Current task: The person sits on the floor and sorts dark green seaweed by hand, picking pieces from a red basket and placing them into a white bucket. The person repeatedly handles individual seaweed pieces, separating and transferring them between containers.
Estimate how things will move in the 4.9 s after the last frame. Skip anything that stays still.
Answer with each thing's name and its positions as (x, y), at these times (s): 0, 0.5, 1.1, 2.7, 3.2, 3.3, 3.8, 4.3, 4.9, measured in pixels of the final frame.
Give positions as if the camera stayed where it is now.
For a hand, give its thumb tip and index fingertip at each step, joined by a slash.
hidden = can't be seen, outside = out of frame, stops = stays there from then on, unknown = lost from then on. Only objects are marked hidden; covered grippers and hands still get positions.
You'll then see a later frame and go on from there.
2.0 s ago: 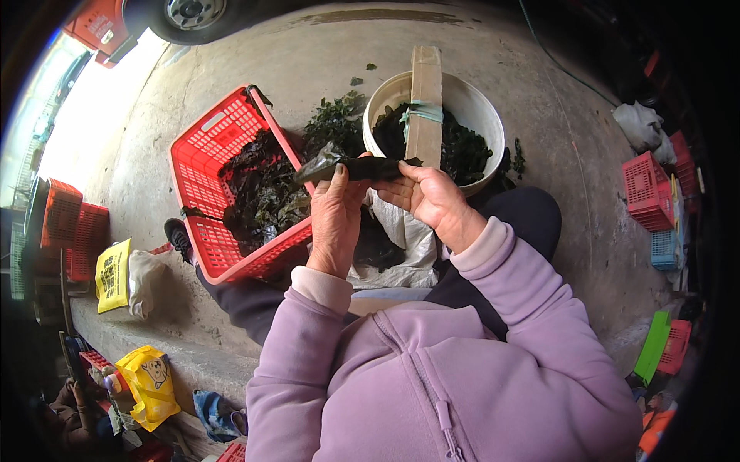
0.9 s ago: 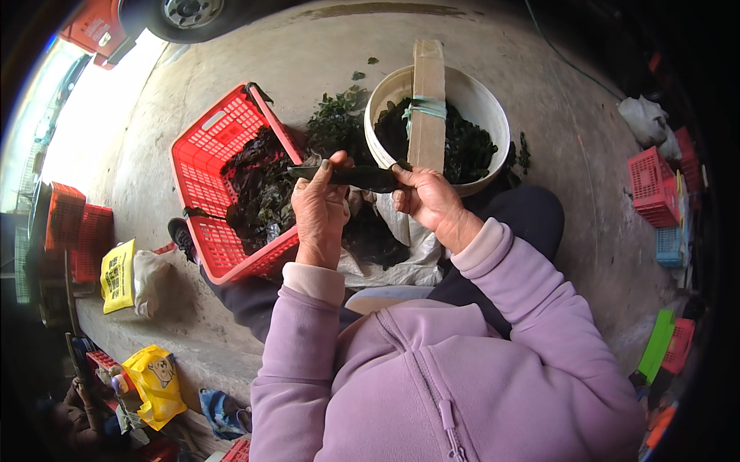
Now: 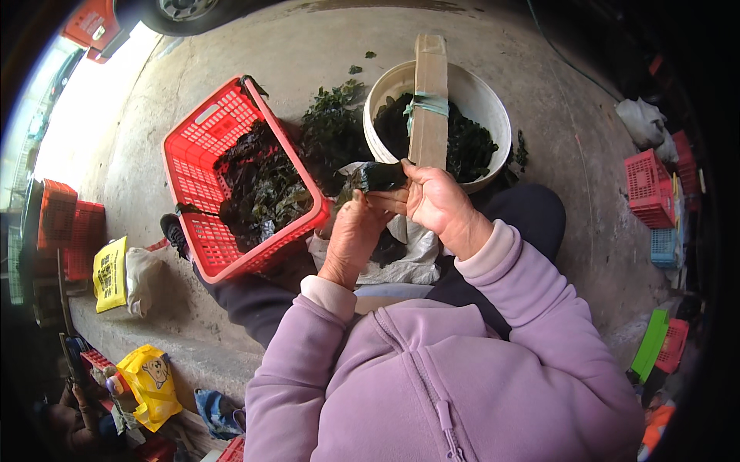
short dark green seaweed strip: (375, 178) (371, 189) (379, 184) (386, 195) (384, 188) (385, 189) (393, 185) (483, 122) hidden
left hand: (353, 195)/(382, 175) (343, 177)/(352, 181) (367, 198)/(363, 183) (375, 199)/(366, 203) (379, 189)/(374, 197) (378, 192)/(370, 199) (354, 203)/(355, 223) (356, 189)/(369, 203) (287, 203)/(285, 203)
right hand: (404, 161)/(382, 163) (402, 163)/(395, 166) (382, 171)/(385, 171) (396, 181)/(385, 190) (396, 187)/(386, 185) (394, 189)/(386, 188) (426, 165)/(417, 161) (516, 124)/(509, 110) (516, 109)/(508, 118)

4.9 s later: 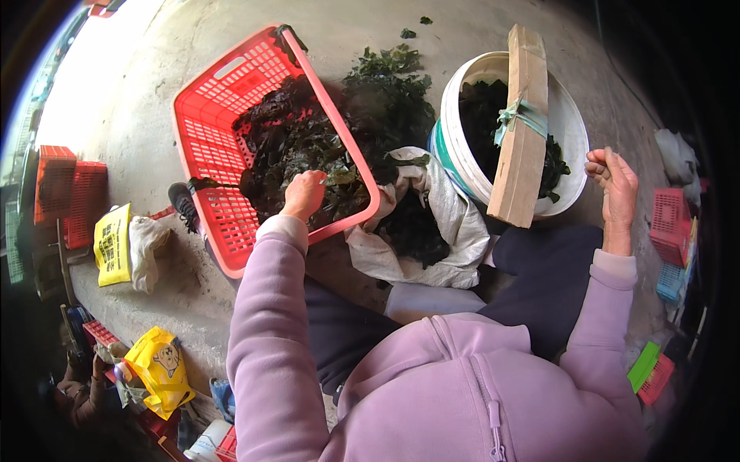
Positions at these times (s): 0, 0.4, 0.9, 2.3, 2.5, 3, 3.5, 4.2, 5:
long olive-green seaweed blade: (330, 177) (333, 158) (279, 160) (296, 150) (268, 136) (203, 103) (233, 160) (313, 181) (244, 177)
left hand: (324, 182)/(321, 181) (325, 166)/(325, 166) (271, 148)/(277, 145) (308, 171)/(315, 162) (300, 180)/(314, 185) (278, 184)/(275, 182) (193, 150)/(217, 138) (304, 181)/(315, 152) (193, 157)/(222, 149)
right hand: (607, 150)/(595, 153) (613, 149)/(599, 146) (431, 190)/(429, 203) (267, 134)/(258, 103) (213, 100)/(199, 63) (96, 67)/(78, 75) (193, 134)/(189, 108) (291, 149)/(289, 141) (272, 216)/(265, 208)

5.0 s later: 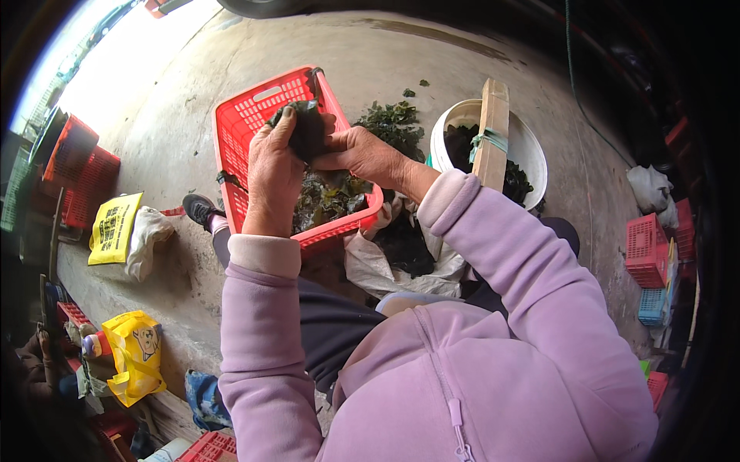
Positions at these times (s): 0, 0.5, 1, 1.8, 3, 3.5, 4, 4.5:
long olive-green seaweed blade: (308, 134) (299, 137) (284, 99) (382, 116) (419, 151) (383, 204) (383, 213) (423, 203)
left hand: (281, 109)/(301, 111) (196, 79)/(210, 83) (177, 39)/(198, 33) (342, 105)/(346, 118) (205, 159)/(214, 157) (320, 178)/(339, 180) (372, 189)/(379, 186) (415, 216)/(418, 207)
right hand: (318, 166)/(310, 165) (371, 164)/(369, 177) (378, 148)/(378, 154) (417, 128)/(410, 139) (422, 128)/(416, 138) (386, 173)/(373, 169) (399, 211)/(394, 212) (424, 182)/(412, 197)

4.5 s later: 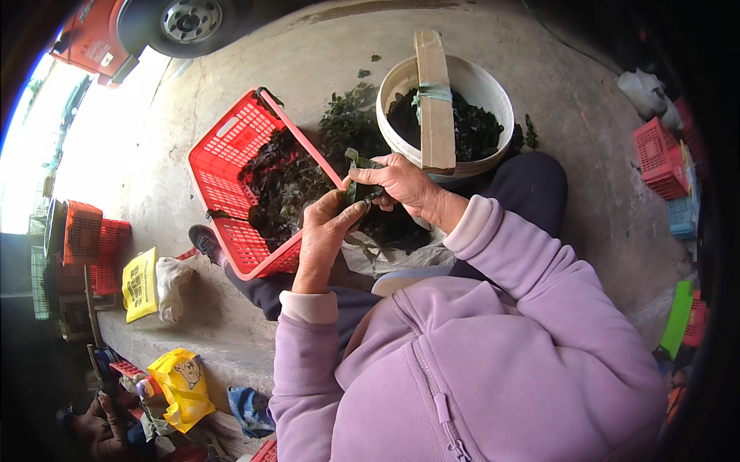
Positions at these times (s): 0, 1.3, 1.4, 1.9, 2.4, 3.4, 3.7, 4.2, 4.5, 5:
long olive-green seaweed blade: (362, 187) (342, 186) (344, 180) (331, 169) (355, 202) (304, 126) (307, 147) (400, 167) stops
left hand: (359, 202)/(362, 192) (324, 181)/(324, 177) (339, 181)/(336, 180) (335, 192)/(334, 183) (345, 207)/(343, 203) (337, 211)/(350, 218) (293, 181)/(346, 147) (367, 176)/(372, 176) (412, 201)/(408, 197) (406, 212)/(412, 202)
right hand: (352, 168)/(350, 186) (347, 173)/(345, 185) (351, 176)/(346, 187) (340, 168)/(337, 170) (336, 183)/(355, 203) (266, 88)/(278, 98) (312, 104)/(325, 116) (422, 137)/(408, 136) (396, 155)/(383, 156) (396, 164)/(381, 165)

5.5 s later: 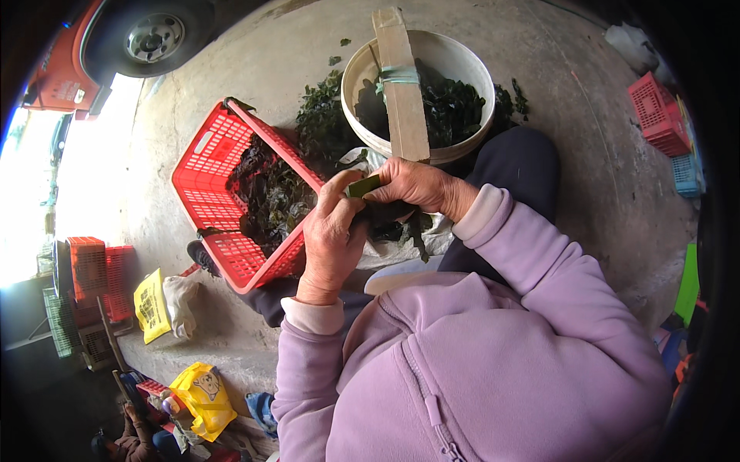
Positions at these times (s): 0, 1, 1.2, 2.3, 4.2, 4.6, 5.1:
long olive-green seaweed blade: (376, 200) (371, 227) (373, 226) (355, 217) (397, 203) (388, 139) (376, 71)
left hand: (356, 219)/(356, 206) (358, 223)/(354, 212) (367, 223)/(360, 211) (367, 230)/(362, 218) (387, 205)/(393, 210) (366, 153)/(368, 161) (355, 81)/(352, 89)
right hand: (362, 193)/(360, 204) (375, 213)/(378, 218) (385, 216)/(389, 224) (366, 222)/(363, 210) (402, 204)/(401, 196) (412, 130)/(409, 131) (400, 69)/(413, 76)

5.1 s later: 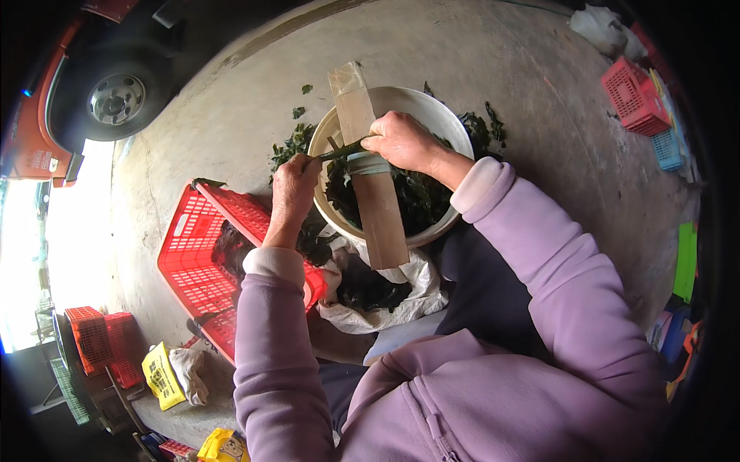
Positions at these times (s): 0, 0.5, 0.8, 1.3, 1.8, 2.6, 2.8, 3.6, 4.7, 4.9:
long olive-green seaweed blade: (341, 151) (319, 213) (331, 192) (333, 185) (343, 163) (343, 159) (341, 157) (498, 170) (302, 351) (294, 349)
left hand: (321, 166)/(319, 172) (279, 190)/(294, 188) (287, 181)/(296, 179) (306, 166)/(313, 171) (327, 175)/(325, 168) (323, 170)/(318, 165) (326, 172)/(316, 159) (389, 266)/(379, 236) (248, 313)/(263, 302) (225, 304)/(253, 273)
right hand: (367, 148)/(382, 151) (374, 184)/(370, 189) (357, 191)/(354, 192) (351, 208)/(346, 186) (359, 152)/(359, 155) (362, 148)/(361, 147) (358, 138)/(364, 145) (492, 126)/(470, 119) (259, 317)/(266, 318) (255, 302)/(262, 307)

